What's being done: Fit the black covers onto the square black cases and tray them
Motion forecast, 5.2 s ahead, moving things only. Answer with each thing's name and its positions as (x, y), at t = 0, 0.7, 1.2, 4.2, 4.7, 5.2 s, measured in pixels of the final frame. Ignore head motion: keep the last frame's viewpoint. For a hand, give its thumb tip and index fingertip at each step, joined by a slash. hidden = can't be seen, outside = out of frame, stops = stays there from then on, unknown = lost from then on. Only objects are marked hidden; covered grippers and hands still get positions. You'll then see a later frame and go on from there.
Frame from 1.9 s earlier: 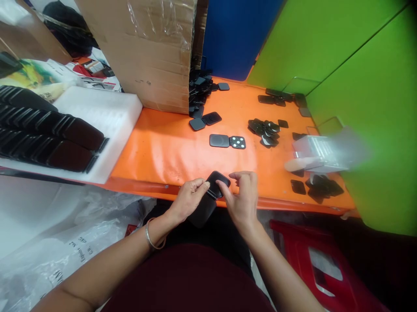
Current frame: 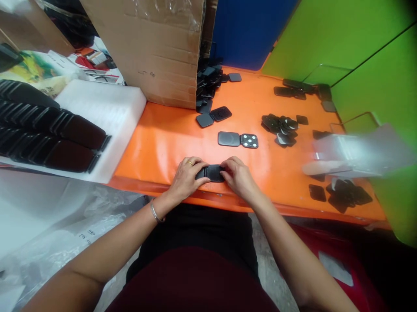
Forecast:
black hinged case: (207, 173) (206, 173) (205, 172) (42, 105) (44, 111) hidden
left hand: (209, 179)/(209, 166) (209, 179)/(209, 165) (209, 179)/(208, 167) (37, 91)/(39, 91) (40, 66)/(52, 82) (40, 42)/(40, 50)
right hand: (223, 171)/(220, 170) (220, 187)/(215, 174) (212, 189)/(209, 174) unknown

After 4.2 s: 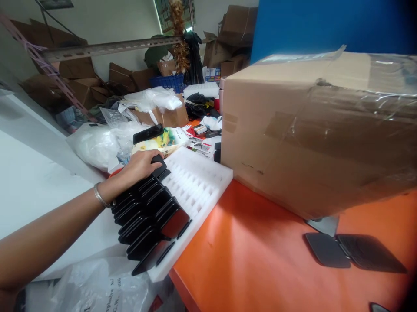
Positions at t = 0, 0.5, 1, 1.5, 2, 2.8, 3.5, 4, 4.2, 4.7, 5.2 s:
black hinged case with white adhesive dots: (378, 308) (378, 308) (378, 308) (366, 290) (330, 284) (283, 309) (285, 311) outside outside outside (291, 307)
left hand: (162, 162)/(163, 160) (173, 144)/(172, 149) (189, 151)/(182, 144) outside outside outside outside outside outside outside outside

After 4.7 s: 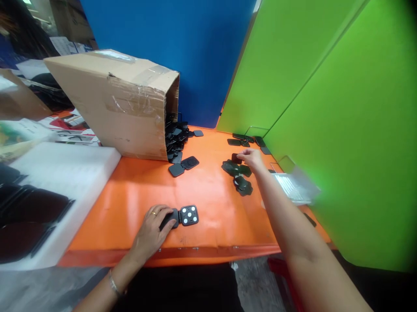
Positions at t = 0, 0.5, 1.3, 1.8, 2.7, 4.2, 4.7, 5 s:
black hinged case with white adhesive dots: (179, 218) (180, 217) (174, 236) (180, 243) (190, 257) (192, 262) (190, 257) (189, 253)
black square cover: (237, 159) (220, 211) (225, 215) (224, 217) (199, 239) (201, 241) (199, 236) (197, 233)
left hand: (172, 218)/(173, 211) (180, 224)/(176, 210) (181, 230)/(181, 223) (188, 235)/(189, 230) (199, 249)/(202, 244) (203, 252)/(205, 249) (195, 235)/(197, 249) (193, 233)/(196, 246)
right hand: (237, 157)/(238, 156) (226, 209)/(223, 203) (231, 214)/(229, 216) (227, 217)/(228, 222) (202, 233)/(209, 239) (204, 235)/(211, 242) (204, 232)/(205, 236) (204, 231)/(203, 225)

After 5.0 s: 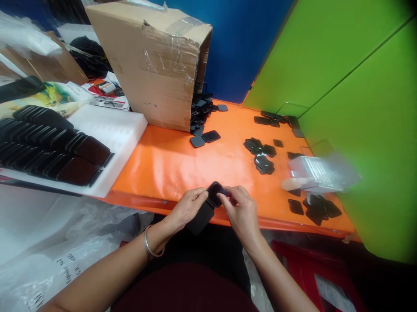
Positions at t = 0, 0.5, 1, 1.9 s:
black hinged case with white adhesive dots: (207, 206) (206, 203) (210, 204) (202, 187)
black square cover: (215, 193) (214, 191) (218, 191) (209, 188)
left hand: (212, 192)/(213, 204) (210, 189)/(210, 201) (220, 208)/(217, 195) (203, 187)/(205, 179)
right hand: (221, 193)/(221, 189) (221, 194)/(221, 194) (212, 191)/(217, 192) (217, 190)/(215, 181)

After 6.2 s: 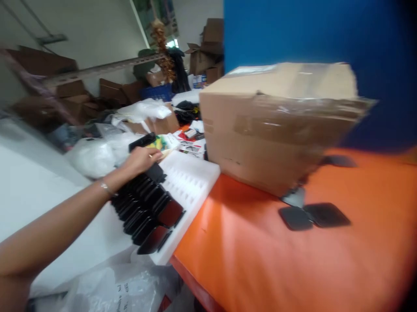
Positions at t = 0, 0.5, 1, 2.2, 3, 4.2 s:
black hinged case: (313, 217) (313, 217) (313, 217) (305, 215) (280, 244) (279, 241)

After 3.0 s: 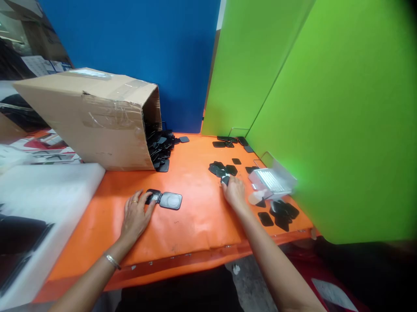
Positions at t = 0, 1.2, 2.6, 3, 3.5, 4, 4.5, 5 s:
black hinged case: (162, 199) (162, 199) (173, 221) (175, 228) stops
black square cover: (226, 179) (209, 190) hidden (207, 191) (207, 191) (207, 191) hidden hidden
black hinged case: hidden hidden (176, 152) (177, 201) (177, 206) (182, 208) (178, 204) (178, 204)
left hand: (153, 201)/(150, 193) (156, 202)/(150, 195) (167, 232)/(173, 214) (170, 230)/(171, 210) (166, 221)/(171, 209) (161, 219)/(170, 214) outside outside
right hand: (222, 183)/(225, 178) (202, 196)/(199, 191) (174, 146)/(174, 152) (182, 194)/(190, 200) (180, 186)/(179, 188) (160, 172)/(164, 162) (167, 172)/(170, 167) (166, 173)/(170, 172)

